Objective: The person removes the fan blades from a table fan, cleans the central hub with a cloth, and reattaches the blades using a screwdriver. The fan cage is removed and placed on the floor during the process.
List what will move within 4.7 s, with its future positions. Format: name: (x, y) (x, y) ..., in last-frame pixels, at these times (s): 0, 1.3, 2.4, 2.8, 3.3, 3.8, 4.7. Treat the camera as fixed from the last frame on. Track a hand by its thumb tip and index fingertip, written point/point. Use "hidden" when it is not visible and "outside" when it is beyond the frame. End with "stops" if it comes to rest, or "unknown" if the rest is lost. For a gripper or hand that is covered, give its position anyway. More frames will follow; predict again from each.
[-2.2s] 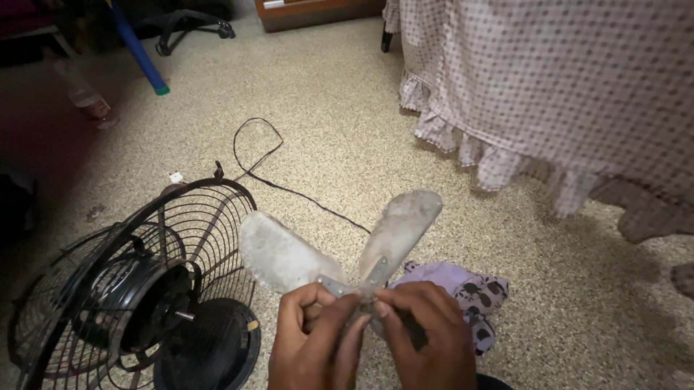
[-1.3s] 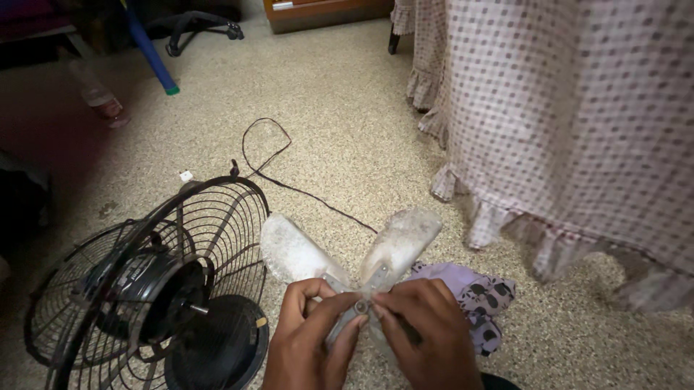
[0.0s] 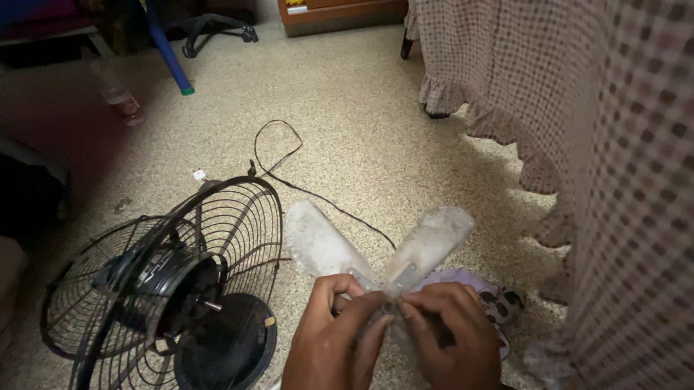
dusty four-blade metal fan propeller: (388, 304) (386, 309) (372, 310) (376, 310) (376, 311) (373, 316) (380, 312)
left hand: (386, 324)/(382, 300) (381, 327)/(377, 303) (373, 329)/(369, 303) (374, 328)/(370, 303) (375, 328)/(373, 298) (372, 335)/(371, 303) (379, 329)/(376, 302)
right hand: (404, 310)/(410, 298) (400, 315)/(405, 302) (392, 316)/(396, 306) (393, 319)/(397, 307) (392, 321)/(396, 313) (390, 320)/(395, 316) (392, 323)/(400, 312)

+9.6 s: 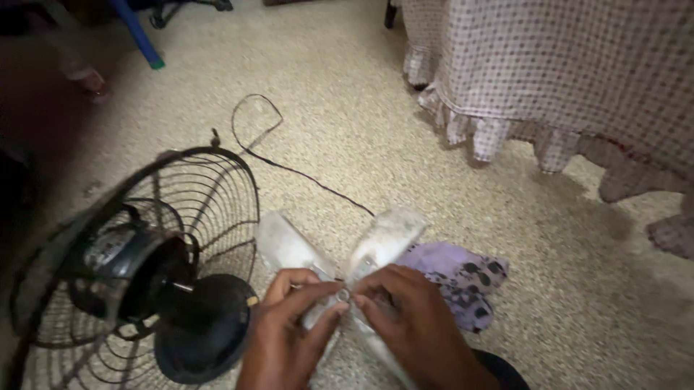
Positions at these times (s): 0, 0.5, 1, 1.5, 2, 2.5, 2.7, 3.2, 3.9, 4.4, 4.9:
right hand: (361, 301)/(362, 295) (359, 304)/(361, 293) (361, 306)/(366, 293) (364, 303)/(360, 292) (363, 302)/(363, 294) (372, 303)/(372, 293) (373, 302)/(373, 293) (372, 305)/(377, 288) (372, 304)/(372, 293) stops

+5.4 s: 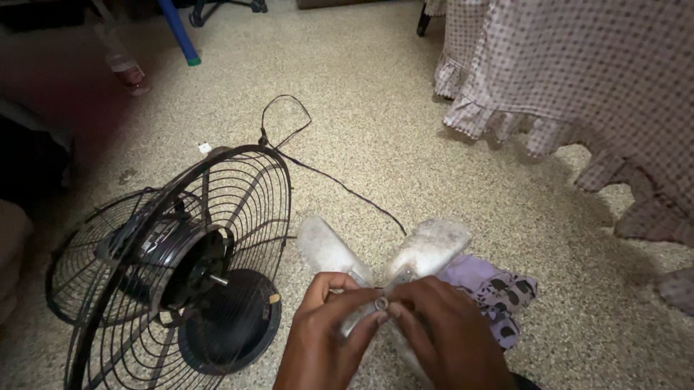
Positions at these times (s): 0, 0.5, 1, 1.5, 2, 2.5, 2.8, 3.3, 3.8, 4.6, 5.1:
dusty four-blade metal fan propeller: (381, 301) (363, 256) (374, 239) (373, 238) (373, 246) (364, 260) (367, 263) (375, 262) stops
black-handled screwdriver: hidden hidden hidden (343, 371) (480, 252) (454, 249) (440, 256) stops
left hand: (382, 317)/(384, 292) (360, 260)/(358, 246) (371, 245)/(364, 231) (373, 246)/(368, 234) (371, 251)/(366, 240) (360, 271)/(355, 256) (367, 274)/(362, 259) (375, 274)/(371, 257) stops
right hand: (395, 317)/(397, 290) outside/(324, 384) (298, 385)/(306, 378) (353, 377)/(349, 367) (492, 249)/(483, 255) (459, 256)/(449, 246) (444, 261)/(439, 256) (443, 258)/(439, 254) (443, 256)/(440, 255) (451, 257)/(448, 259) (450, 260)/(447, 260)

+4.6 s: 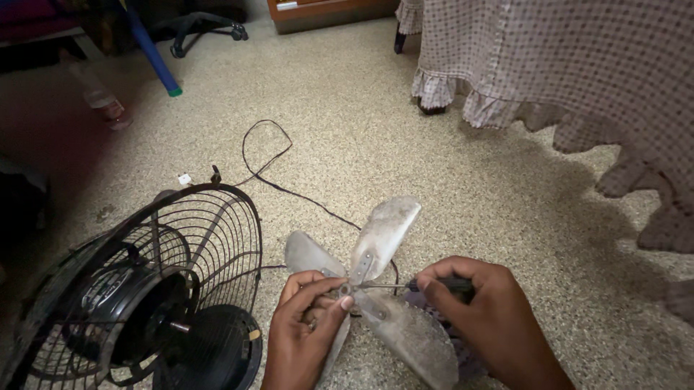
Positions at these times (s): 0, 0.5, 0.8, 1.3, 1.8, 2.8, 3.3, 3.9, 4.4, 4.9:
dusty four-blade metal fan propeller: (347, 290) (348, 289) (348, 290) (340, 284) (336, 293) (328, 292) (329, 291) (331, 290) (332, 299) (348, 287)
black-handled screwdriver: (414, 286) (414, 285) (412, 286) (405, 280) (400, 292) (395, 293) (394, 294) (395, 293) (395, 300) (415, 296)
left hand: (347, 305)/(345, 285) (349, 304)/(347, 284) (348, 305)/(346, 285) (337, 299)/(337, 278) (332, 310)/(332, 287) (328, 307)/(329, 287) (327, 307)/(326, 284) (330, 307)/(328, 285) (331, 315)/(333, 295) (346, 306)/(345, 283)
right hand: (421, 285)/(421, 285) (422, 287)/(420, 286) (417, 279)/(417, 289) (417, 282)/(418, 288) (408, 288)/(404, 296) (406, 283)/(407, 302) (393, 298)/(395, 300) (402, 295)/(406, 313) (396, 299)/(395, 303) (428, 288)/(424, 304)

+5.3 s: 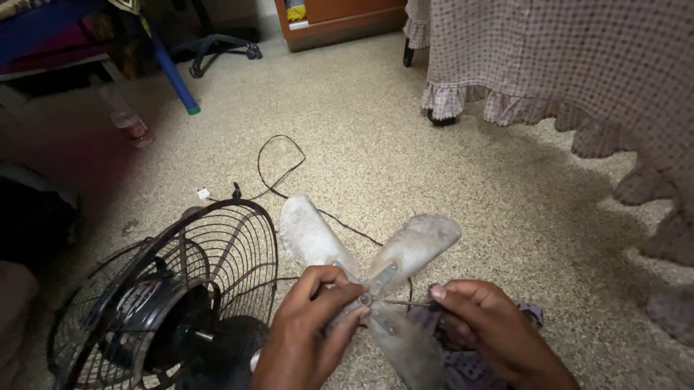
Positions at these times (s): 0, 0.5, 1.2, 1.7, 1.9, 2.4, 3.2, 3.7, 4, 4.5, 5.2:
dusty four-blade metal fan propeller: (367, 298) (361, 293) (359, 301) (355, 303) (353, 306) (354, 306) (357, 305) (357, 302) (358, 301) (359, 299) (351, 298)
black-handled screwdriver: (430, 305) (428, 302) (426, 308) (420, 313) (413, 322) (428, 305) (423, 319) (425, 313) (427, 313) (430, 311) (422, 300)
left hand: (363, 315)/(363, 293) (359, 312)/(356, 284) (356, 319)/(359, 293) (354, 321)/(354, 299) (348, 322)/(352, 299) (349, 323)/(349, 302) (354, 323)/(357, 302) (354, 318)/(354, 299) (356, 318)/(356, 299) (357, 315)/(357, 295) (349, 316)/(349, 288)
right hand: (439, 293)/(444, 316) (438, 295)/(431, 305) (430, 310)/(426, 314) (428, 302)/(429, 323) (413, 306)/(430, 338) (438, 316)/(433, 305) (426, 326)/(420, 311) (433, 320)/(429, 311) (439, 321)/(435, 314) (440, 316)/(435, 307) (432, 293)/(425, 298)

